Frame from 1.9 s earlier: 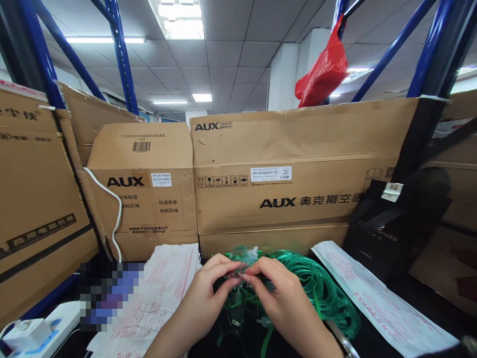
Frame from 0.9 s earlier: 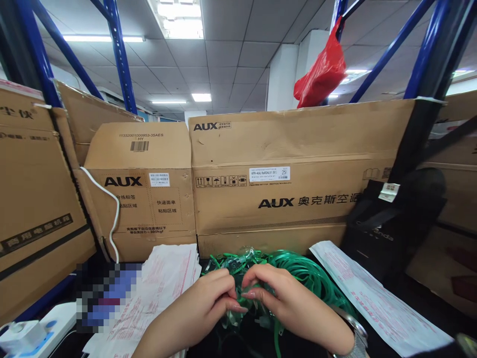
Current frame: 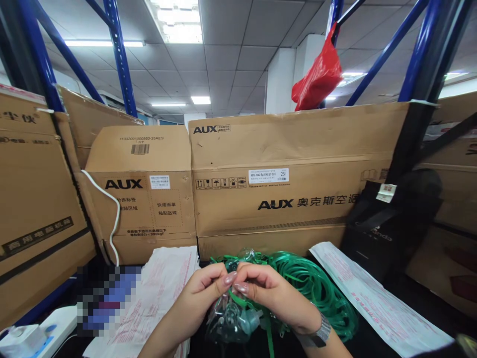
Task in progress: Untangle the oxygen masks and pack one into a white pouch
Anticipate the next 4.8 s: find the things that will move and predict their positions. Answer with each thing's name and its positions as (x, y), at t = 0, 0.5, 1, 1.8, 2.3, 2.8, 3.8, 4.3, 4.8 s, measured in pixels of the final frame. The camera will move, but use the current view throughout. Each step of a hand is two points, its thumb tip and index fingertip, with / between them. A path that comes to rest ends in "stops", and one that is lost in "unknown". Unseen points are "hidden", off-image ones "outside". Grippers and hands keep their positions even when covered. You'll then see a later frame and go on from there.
clear oxygen mask with green strap: (233, 316) (230, 306) (231, 293) (221, 262) (210, 248) (171, 245) (169, 240) (225, 272) (233, 294)
left hand: (233, 272)/(224, 295) (223, 258)/(218, 280) (225, 260)/(232, 247) (214, 246)/(218, 237) (199, 240)/(202, 231) (152, 245)/(155, 231) (152, 242)/(154, 231) (217, 255)/(221, 250) (238, 279)/(241, 295)
right hand: (237, 286)/(237, 297) (237, 277)/(239, 292) (239, 272)/(241, 286) (242, 273)/(239, 280) (238, 316)/(250, 320) (259, 241)/(254, 239) (293, 222)/(291, 226) (247, 273)/(244, 292) (245, 265)/(244, 284)

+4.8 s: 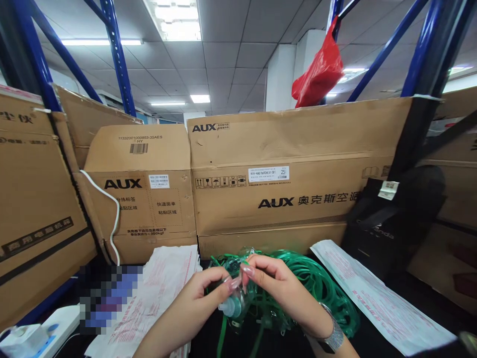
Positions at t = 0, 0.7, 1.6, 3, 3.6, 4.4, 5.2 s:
clear oxygen mask with green strap: (233, 293) (229, 280) stops
left hand: (238, 279)/(241, 295) (230, 267)/(237, 277) (231, 275)/(239, 283) (230, 271)/(238, 281) (230, 271)/(238, 279) (230, 273)/(240, 284) (229, 275)/(241, 286)
right hand: (245, 264)/(244, 283) (247, 261)/(248, 268) (243, 272)/(251, 283) (242, 270)/(249, 281) (242, 269)/(250, 280) (242, 270)/(250, 282) (240, 272)/(247, 278)

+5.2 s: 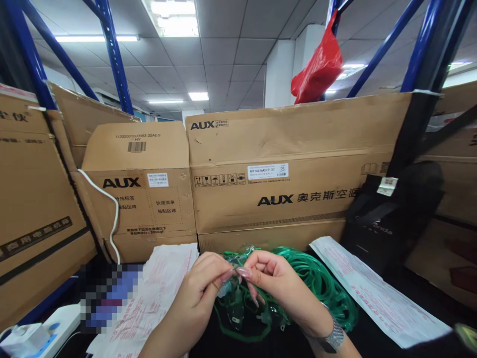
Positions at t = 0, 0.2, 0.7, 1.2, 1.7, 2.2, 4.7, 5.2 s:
left hand: (229, 272)/(240, 283) (229, 272)/(241, 282) (232, 275)/(241, 288) (236, 276)/(243, 287) (233, 282)/(238, 294) (225, 264)/(233, 258) outside outside
right hand: (240, 269)/(247, 275) (239, 270)/(244, 255) (238, 269)/(234, 271) (243, 259)/(241, 262) (249, 253)/(246, 262) (247, 265)/(249, 270) unknown

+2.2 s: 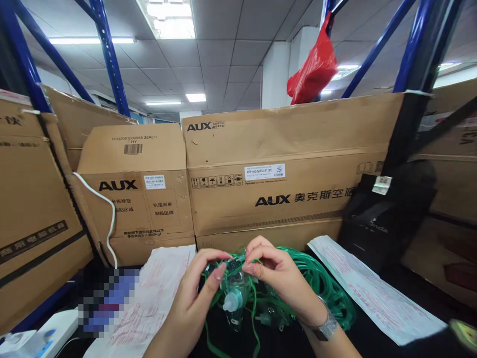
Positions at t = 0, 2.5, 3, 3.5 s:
left hand: (222, 265)/(230, 259) outside outside outside/(68, 342)

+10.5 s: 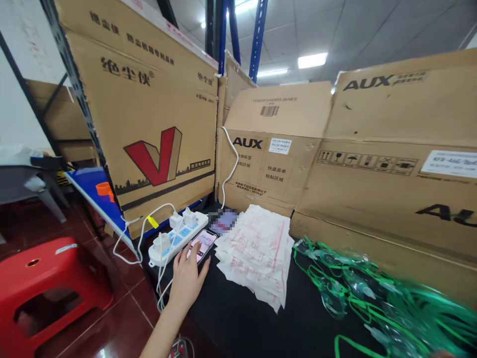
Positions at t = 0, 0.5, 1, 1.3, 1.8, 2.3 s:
clear oxygen mask with green strap: hidden (372, 341) (370, 352) outside (357, 332) hidden
left hand: (208, 258)/(203, 244) (201, 256)/(187, 241) (202, 258)/(183, 240) (205, 262)/(193, 241) (203, 259)/(197, 245) (204, 261)/(202, 248)

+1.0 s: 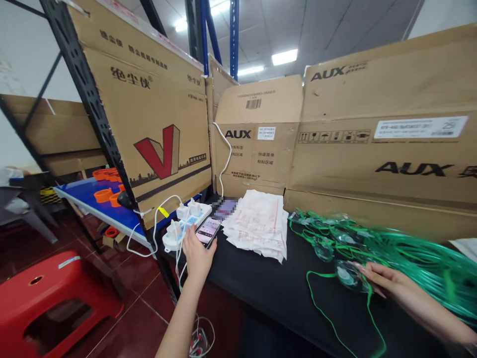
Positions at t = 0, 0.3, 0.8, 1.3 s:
left hand: (213, 237)/(195, 223) (217, 239)/(204, 223) (214, 237)/(207, 227) (215, 239)/(211, 229)

